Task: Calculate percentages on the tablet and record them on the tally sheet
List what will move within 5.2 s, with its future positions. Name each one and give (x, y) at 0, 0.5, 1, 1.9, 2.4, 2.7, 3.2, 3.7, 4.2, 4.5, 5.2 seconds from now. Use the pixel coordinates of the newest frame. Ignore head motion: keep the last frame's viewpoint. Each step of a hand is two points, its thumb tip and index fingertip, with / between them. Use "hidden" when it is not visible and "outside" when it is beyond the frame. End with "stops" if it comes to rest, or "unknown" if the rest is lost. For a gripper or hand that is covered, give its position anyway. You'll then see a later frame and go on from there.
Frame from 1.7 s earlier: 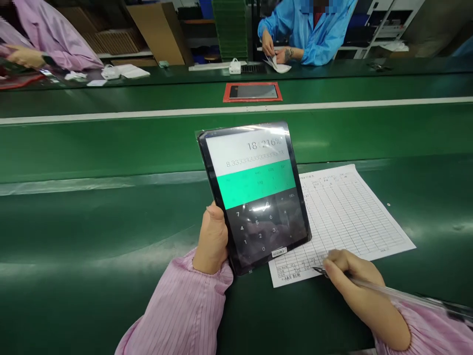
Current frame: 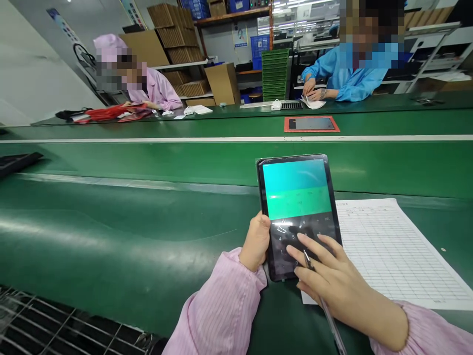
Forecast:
clear pen with black cap: (327, 310) (334, 291) (352, 294) (379, 305) (331, 315) (307, 291) (346, 307) (312, 281) (437, 319) (457, 340) (465, 346)
right hand: (303, 273)/(297, 276) (311, 249)/(310, 250) (330, 241)/(329, 239) (341, 249)/(338, 250) (303, 273)/(301, 274) (285, 254)/(284, 249) (319, 275)/(321, 277) (284, 238)/(285, 235) (382, 285)/(336, 253) (363, 281)/(361, 287) (358, 283)/(381, 316)

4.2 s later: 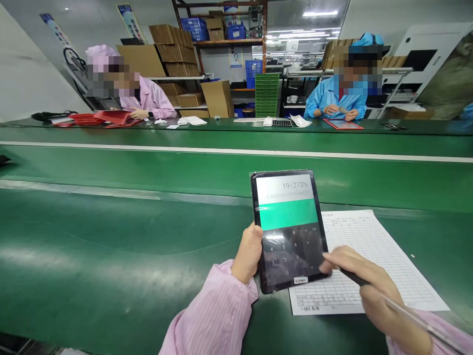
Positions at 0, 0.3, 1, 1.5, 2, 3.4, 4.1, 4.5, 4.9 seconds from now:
clear pen with black cap: (403, 312) (426, 336) (434, 342) (433, 343) (437, 343) (439, 346) (373, 297) (355, 291) (356, 292)
right hand: (361, 286)/(323, 260) (348, 287)/(347, 294) (344, 290)/(366, 322) (345, 290)/(366, 323) (348, 290)/(368, 320) (349, 290)/(372, 320) (328, 246)/(321, 240) (320, 245)/(315, 243) (322, 246)/(317, 243)

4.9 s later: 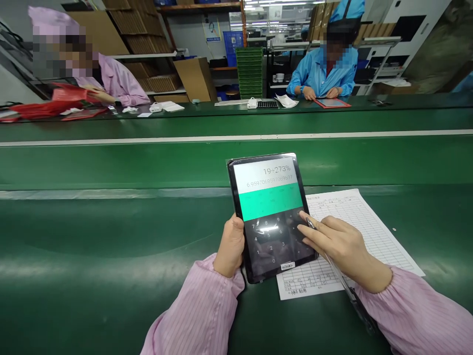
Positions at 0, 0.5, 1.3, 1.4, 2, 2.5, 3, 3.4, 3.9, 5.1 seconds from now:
clear pen with black cap: (339, 275) (307, 312) (319, 285) (320, 284) (390, 279) (353, 290) (315, 307) (306, 305) (306, 288) (426, 317)
right hand: (307, 232)/(301, 230) (283, 278)/(285, 286) (295, 241)/(295, 243) (298, 239)/(296, 240) (353, 217)/(345, 216) (321, 250)/(318, 251) (287, 279)/(292, 279) (280, 274)/(282, 273) (279, 251)/(282, 247) (339, 270)/(341, 283)

